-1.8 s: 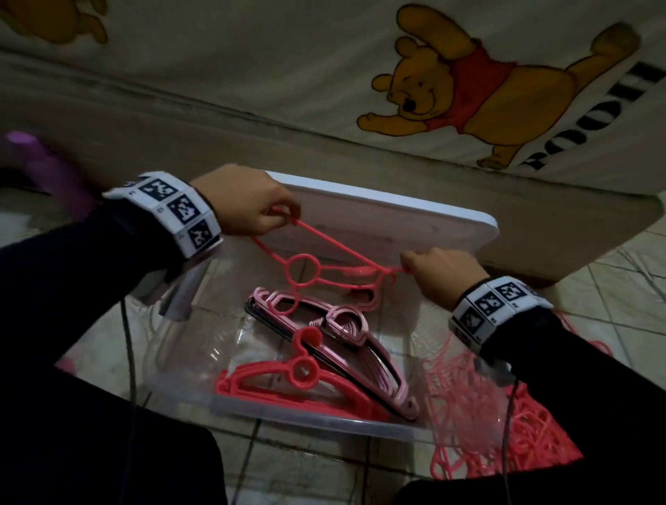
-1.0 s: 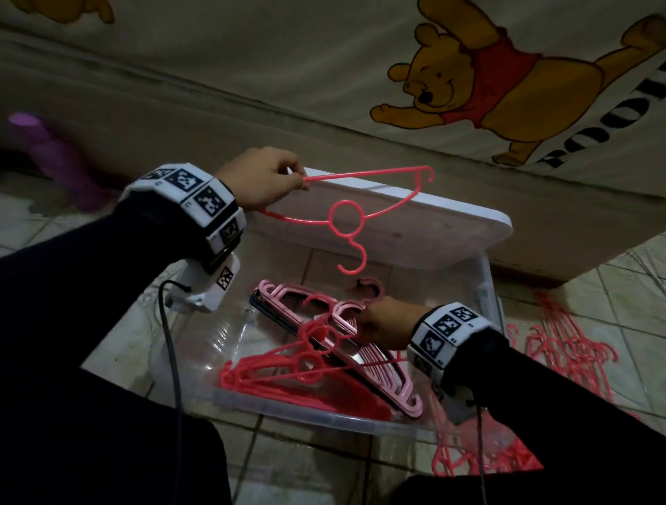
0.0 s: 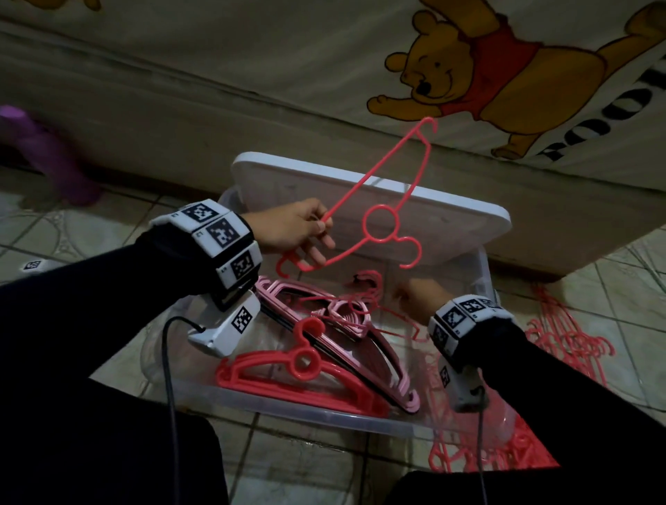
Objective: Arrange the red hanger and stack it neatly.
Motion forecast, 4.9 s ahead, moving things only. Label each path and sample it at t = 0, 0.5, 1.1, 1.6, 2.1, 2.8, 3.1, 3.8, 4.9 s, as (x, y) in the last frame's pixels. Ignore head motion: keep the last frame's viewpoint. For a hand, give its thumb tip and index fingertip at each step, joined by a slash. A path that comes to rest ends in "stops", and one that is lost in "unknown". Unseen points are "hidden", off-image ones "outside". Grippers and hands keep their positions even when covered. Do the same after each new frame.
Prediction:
red plastic hanger: (373, 212) (345, 237) (340, 320) (307, 364) (304, 373) stops
red plastic hanger: (356, 320) (357, 329) (357, 329) (355, 328) (352, 329) (352, 324) (351, 322) (351, 277) (321, 355)
left hand: (324, 220)/(330, 224) (311, 279)/(311, 280) (313, 249)/(309, 225) (298, 329)/(295, 327) (267, 374)/(277, 354) (312, 323)/(317, 311) (311, 317)/(320, 311) (378, 255)/(362, 260) (309, 338)/(307, 328)
right hand: (399, 300)/(397, 296) (405, 240)/(394, 236) (373, 274)/(364, 276) (350, 303)/(352, 302) (370, 322)/(376, 323) (382, 322)/(380, 320) (370, 325)/(375, 323) (350, 294)/(354, 283) (346, 346)/(339, 336)

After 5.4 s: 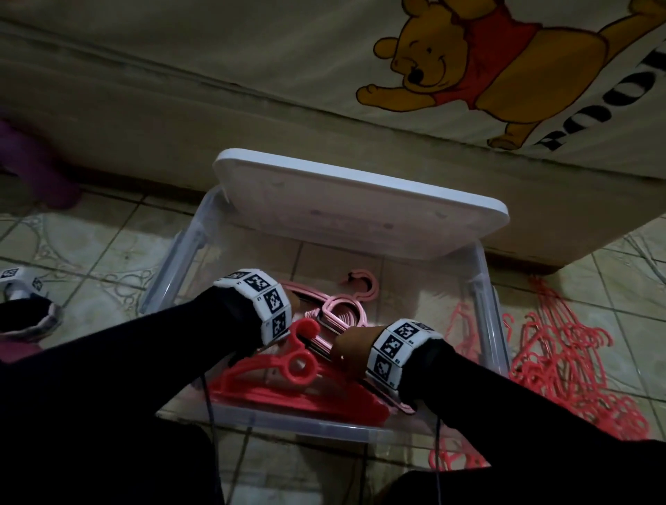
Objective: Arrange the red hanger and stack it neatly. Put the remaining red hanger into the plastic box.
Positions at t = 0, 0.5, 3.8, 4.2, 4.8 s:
tangled pile of red hangers: (557, 380) (557, 380) (549, 407) (560, 403) (652, 389)

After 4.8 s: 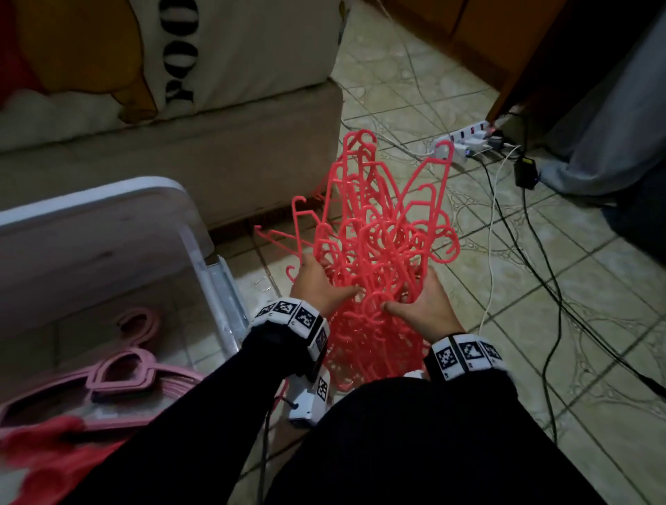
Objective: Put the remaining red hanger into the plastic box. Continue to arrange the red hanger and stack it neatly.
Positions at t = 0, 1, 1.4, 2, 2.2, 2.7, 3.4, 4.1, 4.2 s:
tangled pile of red hangers: (373, 260) (262, 29) hidden outside outside outside outside outside outside
red plastic hanger: hidden hidden hidden hidden hidden hidden (41, 258) (37, 190) (36, 173)
left hand: (359, 289)/(322, 259) (261, 110)/(183, 74) outside outside outside outside outside outside outside
right hand: (377, 304)/(404, 269) (328, 120)/(352, 35) outside outside (52, 400)/(57, 359) (118, 343)/(128, 338) (62, 165)/(39, 157) unknown

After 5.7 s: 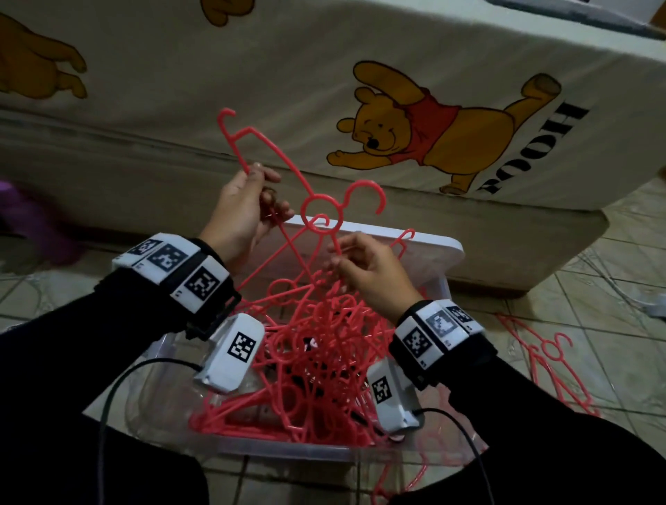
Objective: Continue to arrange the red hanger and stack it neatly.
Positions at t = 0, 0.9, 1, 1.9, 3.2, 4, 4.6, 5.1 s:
red plastic hanger: (307, 219) (302, 253) (300, 252) (291, 234) (307, 222) (332, 256) (293, 219) (296, 212)
red plastic hanger: hidden hidden hidden (383, 324) (344, 249) (335, 256) (294, 220) (298, 213)
red plastic hanger: hidden hidden hidden hidden hidden hidden (368, 308) (378, 295)
left hand: (259, 167)/(279, 178) (302, 225)/(295, 238) (299, 221)/(289, 239) (279, 210)/(280, 221) (291, 202)/(302, 211) (323, 240)/(311, 255) (283, 203)/(272, 205) (297, 201)/(279, 216)
right hand: (334, 260)/(330, 254) (385, 265)/(390, 260) (390, 273)/(390, 267) (410, 344)/(402, 348) (377, 193)/(377, 173) (369, 263)/(369, 250) (375, 316)/(377, 295) (406, 247)/(402, 242)

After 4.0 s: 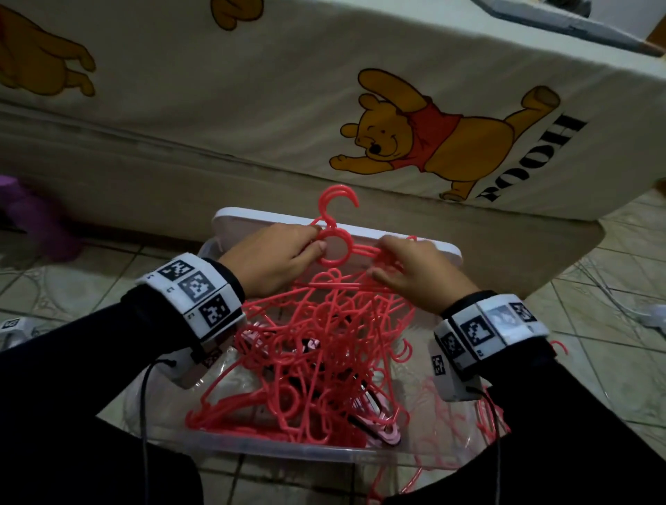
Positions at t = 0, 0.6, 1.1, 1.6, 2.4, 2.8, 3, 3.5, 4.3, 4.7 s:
red plastic hanger: (333, 258) (295, 220) (299, 214) (338, 251) (343, 254) (315, 221) (307, 217) (276, 196) (276, 188) (333, 252)
red plastic hanger: (336, 258) (296, 221) (300, 215) (339, 252) (344, 255) (316, 223) (308, 218) (277, 197) (277, 189) (334, 253)
red plastic hanger: hidden (366, 311) (377, 298) (380, 257) (379, 257) (388, 267) (395, 257) (434, 228) (417, 244) (337, 255)
left hand: (325, 243)/(313, 256) (286, 204)/(274, 206) (300, 203)/(282, 217) (336, 249)/(330, 253) (347, 253)/(339, 261) (304, 207)/(307, 212) (298, 201)/(284, 211) (264, 180)/(253, 189) (270, 171)/(252, 191) (338, 256)/(327, 244)
right hand: (369, 266)/(369, 253) (373, 319)/(376, 298) (406, 251)/(402, 246) (435, 217)/(445, 207) (350, 282)/(352, 277) (373, 292)/(374, 285) (393, 263)/(391, 260) (457, 222)/(447, 214) (434, 230)/(424, 225) (354, 247)/(350, 239)

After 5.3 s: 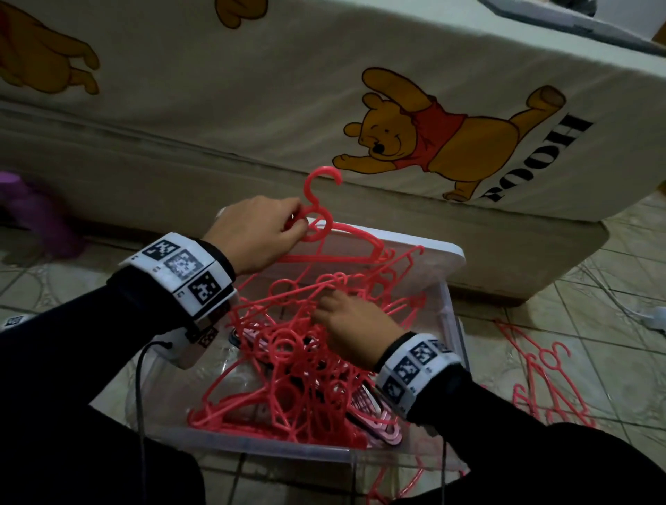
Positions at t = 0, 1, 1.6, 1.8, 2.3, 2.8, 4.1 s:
red plastic hanger: (314, 235) (289, 188) (276, 180) (264, 163) (343, 238) (313, 221) (275, 163)
red plastic hanger: (315, 236) (290, 189) (277, 182) (265, 164) (344, 239) (314, 222) (276, 164)
red plastic hanger: (316, 237) (291, 190) (278, 183) (266, 165) (345, 241) (315, 223) (277, 165)
red plastic hanger: (328, 307) (382, 260) (397, 230) (427, 237) (351, 245) (321, 228) (278, 165)
left hand: (310, 218)/(291, 224) (285, 177)/(280, 182) (274, 166)/(265, 172) (263, 153)/(259, 161) (356, 235)/(342, 236) (312, 215)/(302, 212) (278, 156)/(261, 162)
right hand: (326, 322)/(312, 315) (400, 240)/(394, 237) (420, 234)/(417, 233) (422, 227)/(425, 228) (346, 252)/(351, 261) (348, 238)/(331, 233) (375, 259)/(362, 251)

